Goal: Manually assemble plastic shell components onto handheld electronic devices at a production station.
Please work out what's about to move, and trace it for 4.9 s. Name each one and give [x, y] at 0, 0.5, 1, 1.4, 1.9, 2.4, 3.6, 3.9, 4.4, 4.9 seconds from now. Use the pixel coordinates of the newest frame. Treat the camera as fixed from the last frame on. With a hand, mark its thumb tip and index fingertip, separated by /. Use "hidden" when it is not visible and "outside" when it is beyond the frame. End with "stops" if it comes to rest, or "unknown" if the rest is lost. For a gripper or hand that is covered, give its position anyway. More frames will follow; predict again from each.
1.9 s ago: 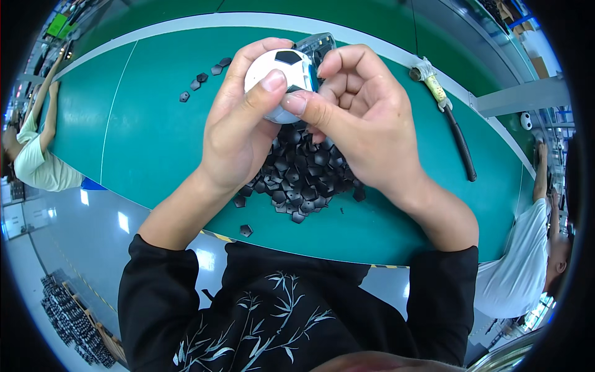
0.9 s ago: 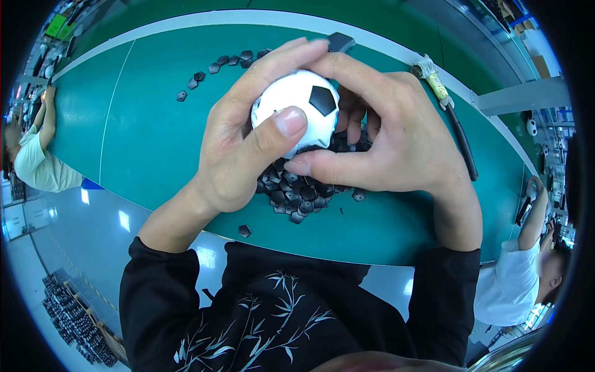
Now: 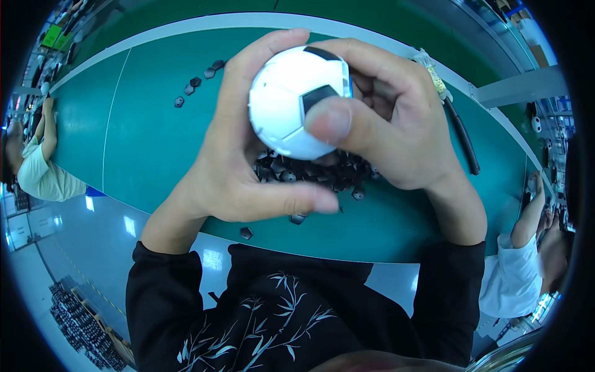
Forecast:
handheld fan with white soccer-ball head: [299, 100] [199, 113] [251, 128] [272, 141] [266, 136] [279, 146] [274, 135] [276, 138] [433, 8] [456, 43]
black pentagon shell piece: hidden [323, 78] [306, 82] [296, 93] [311, 75] [298, 94] [306, 132] hidden hidden hidden
left hand: [330, 224]/[303, 46] [97, 100]/[203, 20] [229, 52]/[280, 60] [254, 67]/[294, 82] [242, 55]/[288, 74] [269, 74]/[299, 84] [300, 137]/[302, 67] [295, 177]/[305, 58] [301, 82]/[310, 47] [270, 104]/[293, 68]
right hand: [305, 155]/[290, 75] [334, 78]/[332, 69] [316, 93]/[324, 88] [300, 88]/[306, 97] [311, 88]/[309, 73] [303, 91]/[313, 104] [287, 146]/[271, 106] [294, 142]/[277, 103] [434, 13]/[434, 19] [355, 42]/[357, 30]

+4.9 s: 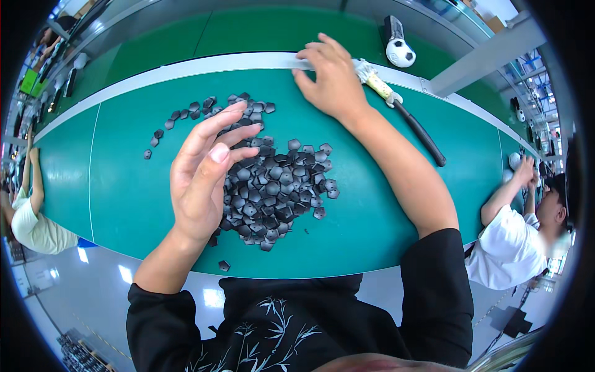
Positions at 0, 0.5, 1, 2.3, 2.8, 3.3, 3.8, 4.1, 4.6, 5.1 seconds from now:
handheld fan with white soccer-ball head: [398, 45] [398, 45] [404, 36] [190, 153] [200, 179] [216, 205] [208, 209] [220, 219] [204, 223] [205, 233]
black pentagon shell piece: hidden hidden hidden hidden [283, 124] [269, 147] [248, 163] [239, 178] [235, 173] hidden
left hand: [221, 147]/[239, 110] [213, 149]/[234, 113] [215, 152]/[234, 117] [238, 142]/[234, 106] [267, 178]/[239, 114] [278, 186]/[241, 113] [276, 186]/[213, 126] [281, 197]/[203, 135] [256, 217]/[212, 136] [278, 252]/[220, 144]
right hand: [301, 69]/[302, 57] [287, 83]/[287, 72] [389, 47]/[408, 45] [299, 140]/[288, 127] [293, 136]/[283, 126] [276, 154]/[265, 145] [257, 167]/[261, 165] [249, 179]/[256, 181] [243, 174]/[254, 180] [232, 199]/[237, 169]

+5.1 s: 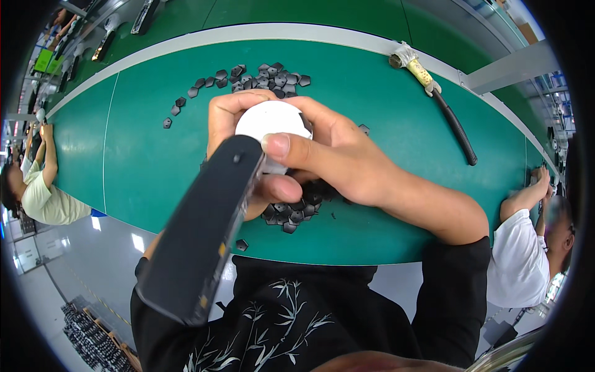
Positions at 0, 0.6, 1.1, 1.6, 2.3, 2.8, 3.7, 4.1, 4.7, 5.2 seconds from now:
handheld fan with white soccer-ball head: [228, 186] [236, 203] [225, 187] [236, 152] [437, 19] [450, 26] [503, 69] [521, 90] stops
handheld fan with white soccer-ball head: [146, 15] [146, 15] [146, 15] [146, 15] [146, 15] [146, 15] [146, 15] [146, 15] outside outside
left hand: [311, 214]/[256, 95] [308, 257]/[279, 113] [249, 272]/[312, 164] [251, 253]/[292, 86] [290, 169]/[297, 137] unknown
right hand: [263, 153]/[270, 127] [277, 179]/[275, 116] [286, 208]/[273, 185] [283, 174]/[277, 141] [427, 30]/[445, 22] [442, 35]/[443, 27] [436, 38]/[436, 30] [428, 31]/[428, 20] [285, 134]/[281, 128] [287, 134]/[282, 132]

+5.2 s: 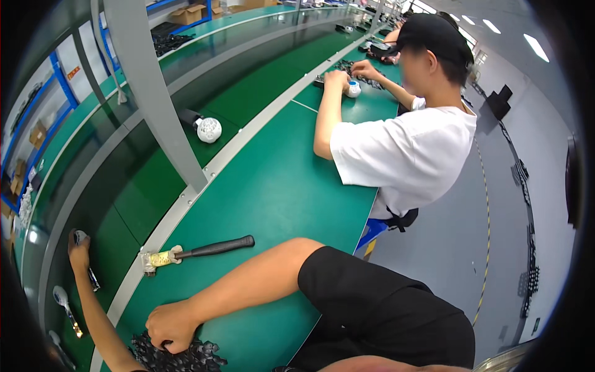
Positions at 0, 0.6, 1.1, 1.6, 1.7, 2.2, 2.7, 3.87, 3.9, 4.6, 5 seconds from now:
handheld fan with white soccer-ball head: [86, 256] [73, 272] [105, 314] [101, 314] [88, 329] outside outside outside outside outside outside
black pentagon shell piece: hidden hidden [149, 309] [142, 341] [141, 348] outside outside hidden hidden hidden hidden
black pentagon shell piece: hidden hidden hidden hidden hidden hidden hidden hidden hidden [168, 352] outside
left hand: [84, 236]/[74, 230] [64, 262]/[51, 251] [108, 326]/[106, 329] [104, 318]/[111, 325] [92, 336]/[102, 330] outside/[128, 365] outside outside/[138, 370] outside/[138, 370] outside/[134, 358] outside/[134, 364]
right hand: [169, 345]/[167, 346] [149, 324]/[145, 328] [144, 316]/[135, 314] [148, 301]/[141, 297] [145, 295]/[139, 290] outside outside outside outside [167, 346]/[164, 344] outside

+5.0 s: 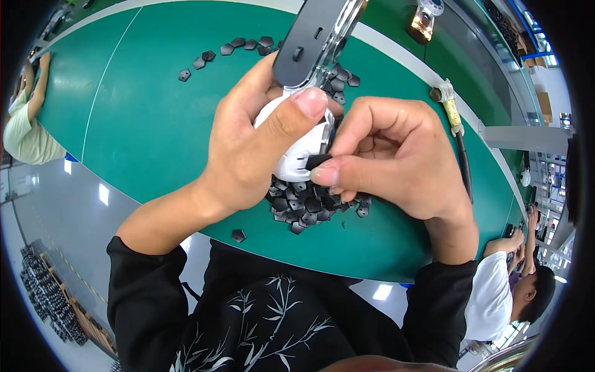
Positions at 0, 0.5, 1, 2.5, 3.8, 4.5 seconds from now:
handheld fan with white soccer-ball head: [305, 93] [304, 92] [300, 85] [274, 72] [201, 90] [205, 93]
black pentagon shell piece: hidden [323, 103] [313, 95] hidden hidden hidden
black pentagon shell piece: [318, 162] [314, 145] hidden [234, 92] [202, 84] [203, 75]
black pentagon shell piece: hidden hidden hidden [340, 89] [212, 136] [206, 137]
left hand: [319, 99]/[324, 66] [316, 91]/[327, 63] [324, 126]/[300, 48] [227, 50]/[276, 35] [183, 78]/[220, 61] [189, 94]/[239, 52]
right hand: [320, 177]/[344, 163] [320, 160]/[332, 122] [313, 153]/[320, 87] [351, 91]/[350, 83] [217, 159]/[224, 132] [212, 174]/[230, 83]

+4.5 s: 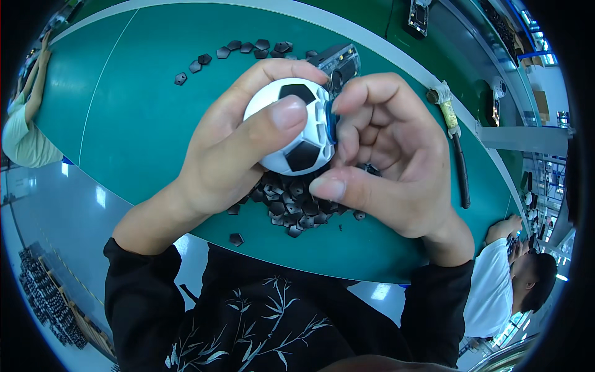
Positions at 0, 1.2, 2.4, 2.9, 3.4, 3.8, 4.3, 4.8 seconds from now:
handheld fan with white soccer-ball head: [299, 112] [340, 203] [339, 201] [325, 207] [298, 206] [307, 195] [305, 196] [295, 202]
black pentagon shell piece: [297, 93] [383, 162] hidden hidden hidden hidden hidden hidden
black pentagon shell piece: [302, 155] [367, 227] hidden hidden hidden hidden hidden hidden
black pentagon shell piece: hidden hidden [416, 188] [374, 180] [319, 149] [333, 138] [339, 154] [343, 159]
left hand: [308, 117]/[319, 71] [319, 255]/[353, 142] [351, 87]/[378, 100] [331, 118]/[336, 109] [292, 92]/[321, 101] [305, 86]/[331, 84] [325, 89]/[342, 88] [339, 107]/[343, 124]
right hand: [315, 191]/[331, 107] [344, 242]/[364, 142] [411, 200]/[417, 191] [381, 192]/[381, 180] [333, 164]/[329, 143] [337, 155]/[320, 114] [345, 174]/[308, 108] [329, 187]/[303, 124]

